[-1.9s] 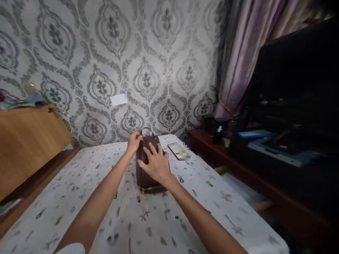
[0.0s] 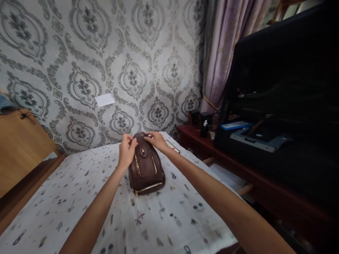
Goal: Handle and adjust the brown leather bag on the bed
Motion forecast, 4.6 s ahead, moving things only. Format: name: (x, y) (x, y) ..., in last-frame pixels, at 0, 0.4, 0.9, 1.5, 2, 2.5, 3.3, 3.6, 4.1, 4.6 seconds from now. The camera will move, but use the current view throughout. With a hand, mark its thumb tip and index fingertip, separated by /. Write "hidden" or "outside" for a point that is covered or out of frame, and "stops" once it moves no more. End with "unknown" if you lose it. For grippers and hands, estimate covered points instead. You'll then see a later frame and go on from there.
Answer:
left hand: (135, 139)/(134, 139) (145, 150)/(148, 146) (143, 152)/(149, 151) (143, 151)/(148, 150) (149, 158)/(153, 151) (153, 164)/(153, 151) (153, 164)/(153, 152) (152, 164)/(153, 152) (134, 146)/(134, 141) (132, 142)/(133, 145)
right hand: (145, 138)/(144, 137) (146, 133)/(145, 137) (147, 133)/(146, 137) (153, 155)/(150, 146) (149, 138)/(147, 133) (143, 131)/(141, 127) (144, 133)/(145, 131) (144, 134)/(144, 133) (144, 136)/(145, 135) (142, 145)/(144, 144)

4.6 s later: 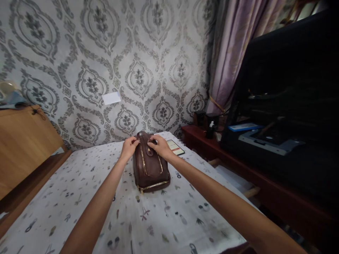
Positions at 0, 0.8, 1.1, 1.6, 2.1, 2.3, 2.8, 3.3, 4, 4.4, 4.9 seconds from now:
left hand: (138, 141)/(138, 144) (139, 144)/(138, 148) (140, 144)/(140, 147) (142, 143)/(142, 134) (151, 141)/(155, 139) (152, 141)/(154, 141) (151, 141)/(152, 141) (151, 141)/(152, 142) (149, 141)/(150, 142) (150, 141)/(151, 141) (154, 146)/(154, 141)
right hand: (148, 143)/(150, 143) (150, 141)/(149, 141) (154, 139)/(155, 143) (157, 147)/(157, 144) (159, 170)/(162, 151) (159, 170)/(163, 151) (161, 161)/(163, 153) (162, 157)/(158, 146) (156, 160)/(155, 144) (156, 167)/(161, 150) (156, 168)/(161, 150)

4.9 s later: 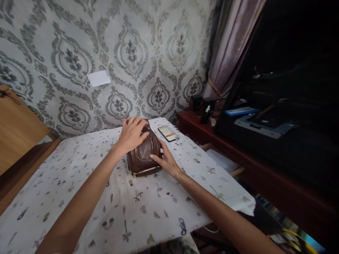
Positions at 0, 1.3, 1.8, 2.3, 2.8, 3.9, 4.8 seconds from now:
left hand: (148, 132)/(148, 127) (138, 130)/(142, 124) (151, 126)/(151, 128) (151, 124)/(146, 128) (152, 126)/(147, 130) (152, 128)/(148, 132) (133, 130)/(133, 131)

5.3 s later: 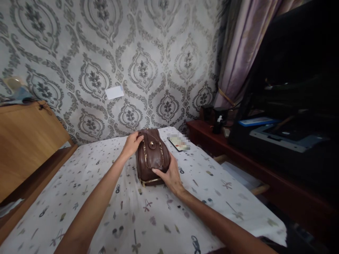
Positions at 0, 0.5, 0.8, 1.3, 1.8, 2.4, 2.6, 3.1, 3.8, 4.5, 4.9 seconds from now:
left hand: (142, 136)/(144, 138) (144, 137)/(144, 138) (143, 137)/(144, 138) (143, 137)/(140, 142) (144, 139)/(142, 144) (146, 146)/(144, 145) (146, 151)/(145, 143) (142, 152)/(145, 144) (160, 151)/(164, 144) (157, 142)/(158, 143) (158, 144)/(159, 146)

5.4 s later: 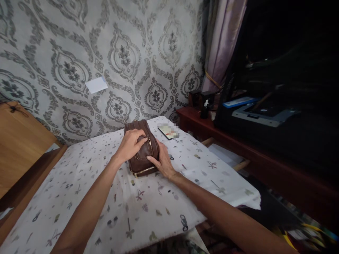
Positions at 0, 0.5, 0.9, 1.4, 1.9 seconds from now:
left hand: (146, 137)/(146, 140) (147, 138)/(147, 141) (134, 132)/(135, 132) (130, 137)/(131, 138) (126, 139)/(131, 139)
right hand: (148, 156)/(154, 138) (144, 162)/(154, 138) (144, 161)/(154, 138) stops

